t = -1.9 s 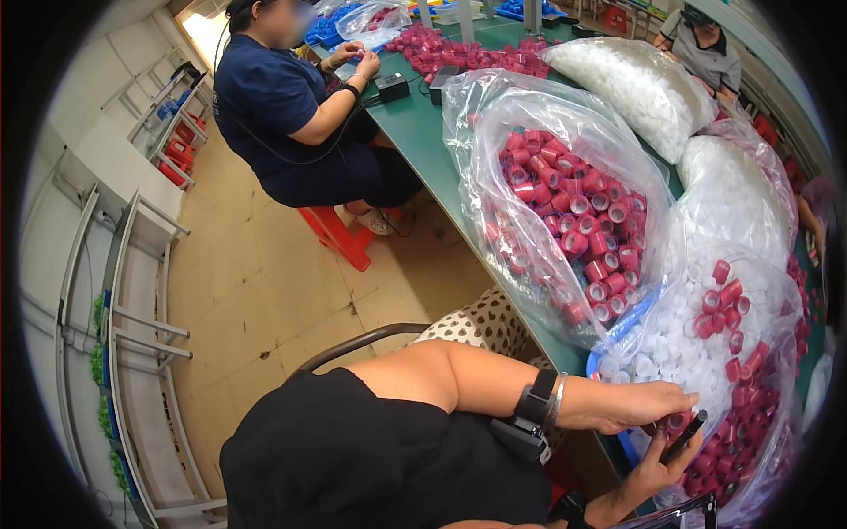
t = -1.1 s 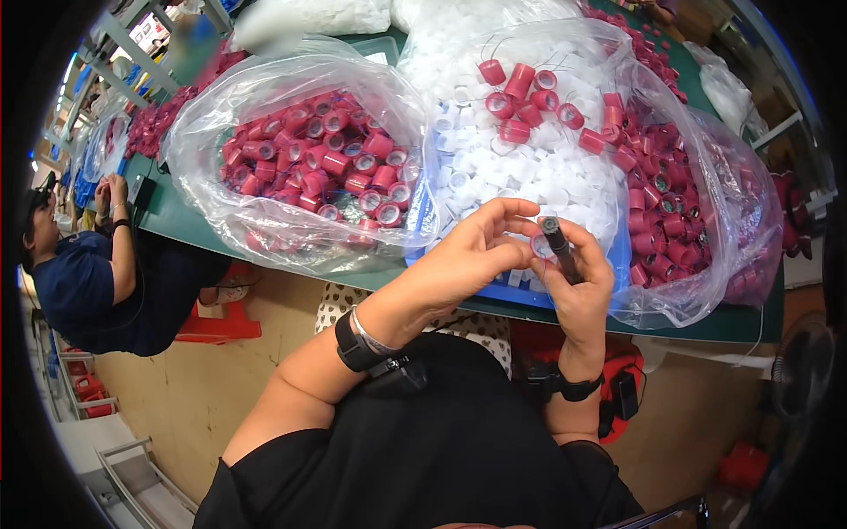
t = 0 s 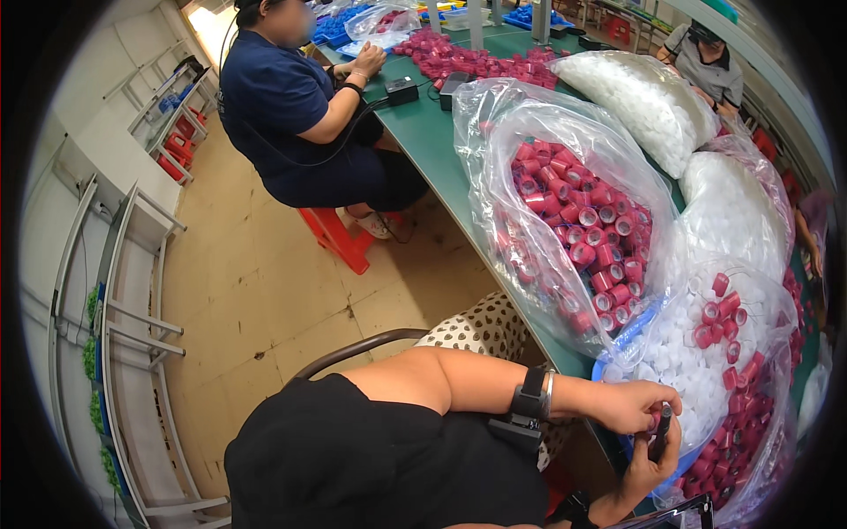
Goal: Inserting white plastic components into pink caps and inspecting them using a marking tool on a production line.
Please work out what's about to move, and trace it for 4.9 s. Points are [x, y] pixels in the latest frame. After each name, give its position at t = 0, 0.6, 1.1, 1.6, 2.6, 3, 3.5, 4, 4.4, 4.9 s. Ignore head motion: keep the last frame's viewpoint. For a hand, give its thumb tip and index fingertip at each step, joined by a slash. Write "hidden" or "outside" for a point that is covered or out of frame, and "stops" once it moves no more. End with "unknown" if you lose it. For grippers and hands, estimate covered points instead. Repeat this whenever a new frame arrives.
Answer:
black marking tool: [660, 431] [664, 444] [668, 440] [671, 443] [663, 416] [657, 407] [660, 424] [662, 418] [650, 395] [661, 415]
pink cap: [703, 336] [703, 336] [713, 316] [723, 295] [665, 368] [662, 372] [662, 370] [661, 368] [661, 367] [649, 351]
left hand: [649, 429]/[673, 415] [628, 219]/[648, 188] [699, 314]/[713, 309] [718, 307]/[723, 292] [666, 347]/[671, 364] [665, 351]/[670, 362] [677, 369]/[676, 382] [684, 384]/[681, 387] [668, 344]/[669, 357] [648, 326]/[663, 345]
right hand: [641, 434]/[663, 415] [648, 432]/[678, 422] [654, 429]/[677, 422] [659, 432]/[676, 427] [655, 427]/[672, 418] [653, 417]/[667, 408] [659, 420]/[669, 409] [660, 422]/[670, 414] [646, 409]/[657, 399] [654, 423]/[670, 418]

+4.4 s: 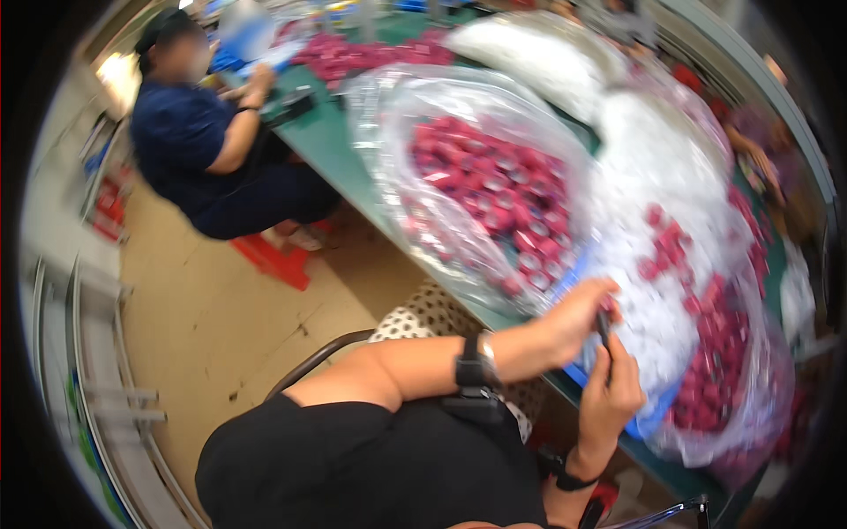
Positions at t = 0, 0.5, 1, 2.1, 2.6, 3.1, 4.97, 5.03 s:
black marking tool: [605, 337] [622, 354] [653, 363] [639, 368] [629, 351] [619, 338] [634, 356] [635, 355]
pink cap: [607, 307] [588, 294] hidden hidden hidden hidden hidden hidden
pink cap: [660, 261] [660, 261] [660, 261] [625, 302] [620, 313] [618, 312] hidden hidden
left hand: [610, 283]/[615, 294] [584, 269]/[605, 285] [554, 166]/[559, 137] [623, 280]/[634, 298] [621, 292]/[631, 307] [626, 282]/[630, 302] [656, 243]/[650, 222] [652, 243]/[646, 221]
right hand: [605, 352]/[613, 339] [617, 364]/[633, 354] [646, 372]/[659, 365] [633, 376]/[649, 371] [624, 365]/[638, 358] [612, 347]/[626, 342] [629, 364]/[641, 361] [629, 363]/[642, 360]

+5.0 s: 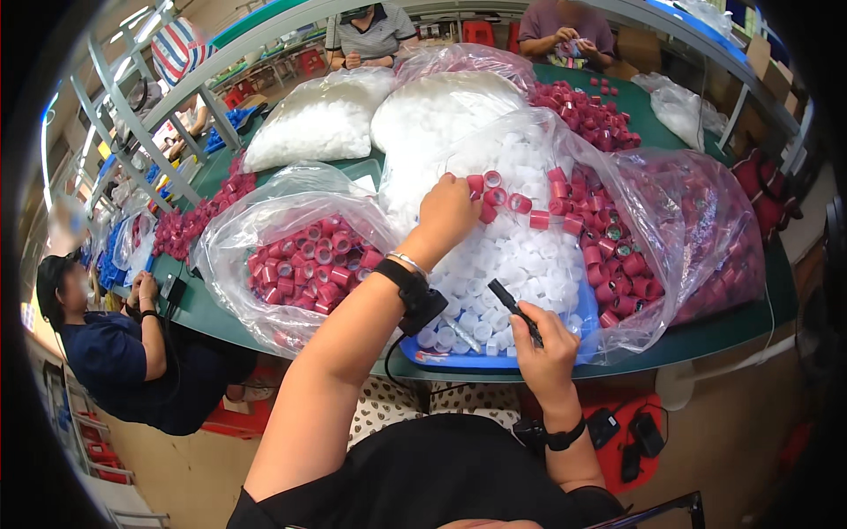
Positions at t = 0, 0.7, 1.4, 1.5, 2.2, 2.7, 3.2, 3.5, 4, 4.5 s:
black marking tool: [515, 308] [504, 313] [495, 308] [481, 301] [515, 309] [524, 302] [523, 309] [522, 309] [521, 313] [511, 318]
pink cap: [486, 212] [486, 212] [486, 212] [486, 212] [486, 212] [486, 212] [486, 212] [487, 213] [462, 261] [468, 288]
left hand: [479, 203]/[462, 191] [464, 255]/[483, 263] [475, 269]/[488, 269] [472, 269]/[482, 268] [453, 266]/[484, 276] [440, 260]/[472, 268] [454, 199]/[461, 194] [484, 219]/[479, 201] [444, 254]/[462, 243] [450, 268]/[474, 279]
right hand: [516, 318]/[525, 307] [507, 323]/[515, 309] [494, 313]/[500, 302] [488, 315]/[493, 303] [515, 317]/[521, 306] [528, 313]/[533, 302] [523, 319]/[531, 307] [523, 318]/[530, 306] [520, 322]/[529, 310] [510, 326]/[520, 313]

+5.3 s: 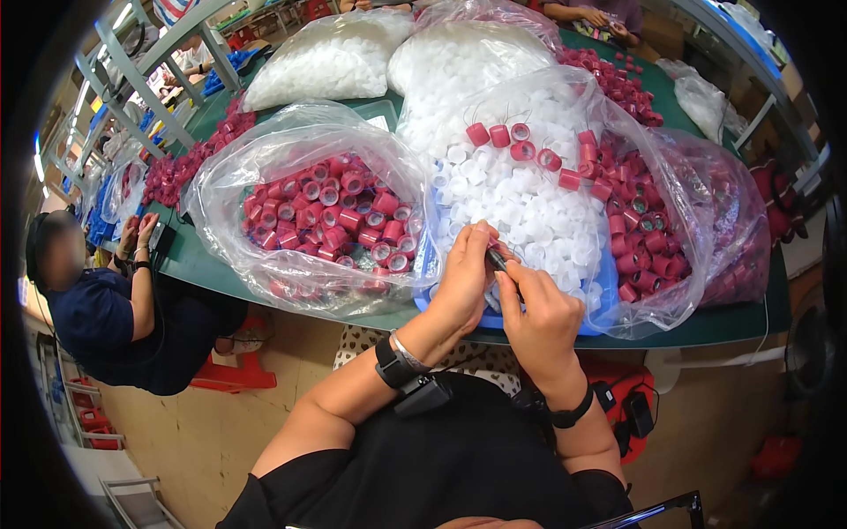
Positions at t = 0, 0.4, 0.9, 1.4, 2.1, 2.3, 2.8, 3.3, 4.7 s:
black marking tool: [502, 266] [524, 275] [552, 273] [556, 273] [566, 271] [566, 269] [565, 270] [567, 274] [508, 265]
pink cap: [492, 247] [472, 245] [474, 247] hidden hidden hidden hidden hidden hidden
pink cap: [569, 179] [569, 179] [569, 179] [569, 179] [569, 179] [568, 177] [565, 182] [520, 203] [482, 248]
left hand: [478, 223]/[498, 236] [457, 223]/[484, 235] [462, 225]/[485, 238] [367, 152]/[405, 145] [550, 177]/[556, 171] [565, 192]/[562, 180] [566, 192]/[558, 174] [502, 186]/[529, 188] [474, 218]/[489, 248]
right hand: [504, 277]/[511, 269] [525, 282]/[533, 273] [552, 282]/[563, 272] [554, 281]/[565, 271] [562, 280]/[573, 271] [564, 278]/[574, 269] [564, 278]/[574, 270] [562, 283]/[574, 274] [518, 282]/[527, 271]

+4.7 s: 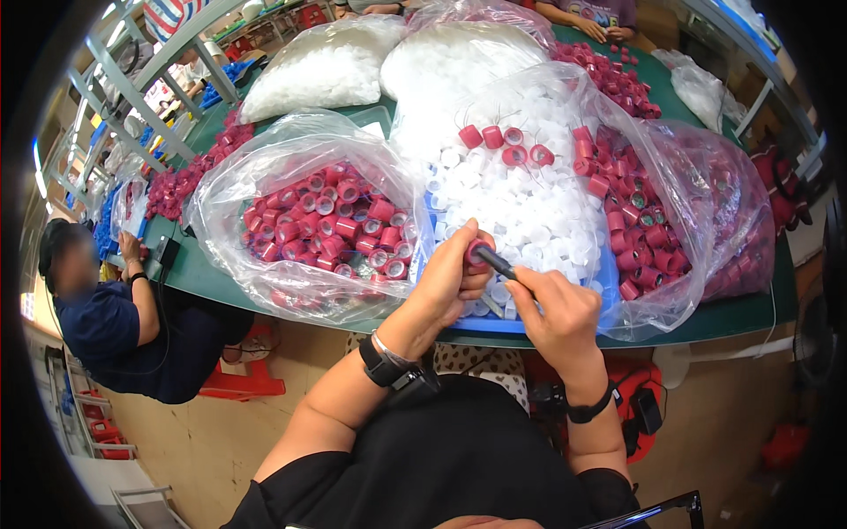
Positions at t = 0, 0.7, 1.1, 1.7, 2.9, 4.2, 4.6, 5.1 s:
black marking tool: [504, 268] [539, 274] [537, 280] [533, 279] [517, 287] [502, 281] [499, 278] [483, 273]
pink cap: [478, 253] [454, 244] hidden hidden hidden hidden hidden hidden
pink cap: [470, 136] [470, 136] [470, 136] hidden [473, 251] [477, 250] [476, 253] [471, 257]
left hand: [470, 222]/[486, 251] [450, 211]/[469, 238] [341, 167]/[332, 146] [466, 142]/[466, 128] [460, 234]/[492, 235] [466, 237]/[489, 237] [468, 228]/[483, 238] [461, 229]/[476, 242]
right hand: [515, 285]/[524, 274] [540, 283]/[549, 272] [537, 288]/[548, 277] [536, 288]/[544, 278] [521, 295]/[530, 284] [505, 291]/[513, 282] [498, 286]/[504, 276] [492, 288]/[496, 274]

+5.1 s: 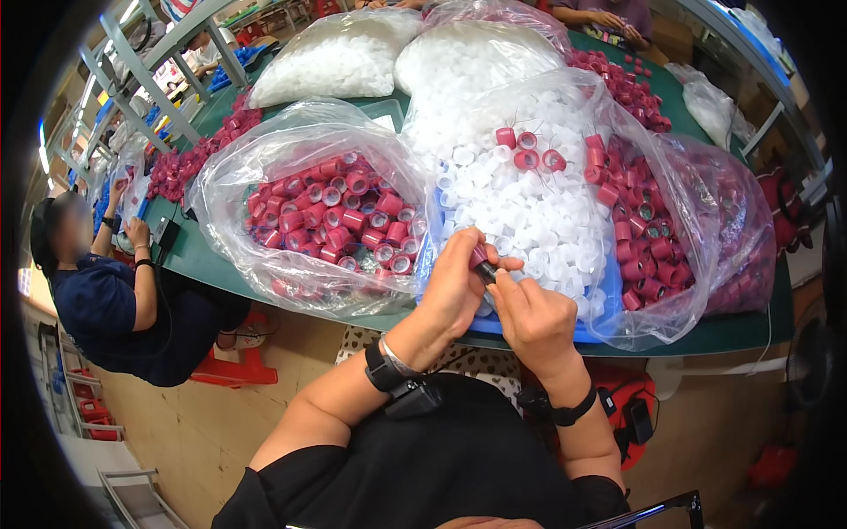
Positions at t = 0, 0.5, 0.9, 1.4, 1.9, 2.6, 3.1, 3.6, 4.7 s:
black marking tool: [490, 274] [544, 276] [543, 277] [540, 278] [537, 277] [550, 290] [553, 284] [503, 298] [542, 290]
pink cap: [478, 257] [469, 249] [351, 183] hidden hidden hidden hidden hidden hidden
pink cap: [504, 136] [504, 136] [504, 136] [504, 136] [500, 124] [490, 259] [471, 274] stops
left hand: [470, 228]/[484, 241] [456, 226]/[478, 236] [344, 160]/[352, 155] [494, 136]/[489, 125] [500, 108]/[503, 121] [505, 272]/[503, 242] [466, 231]/[492, 261] [471, 233]/[488, 271] [472, 238]/[479, 264]
right hand: [497, 289]/[502, 275] [545, 285]/[555, 274] [545, 285]/[554, 275] [542, 286]/[554, 276] [538, 285]/[550, 275] [549, 300]/[562, 289] [550, 294]/[563, 283] [512, 310]/[520, 300] [542, 298]/[554, 289]

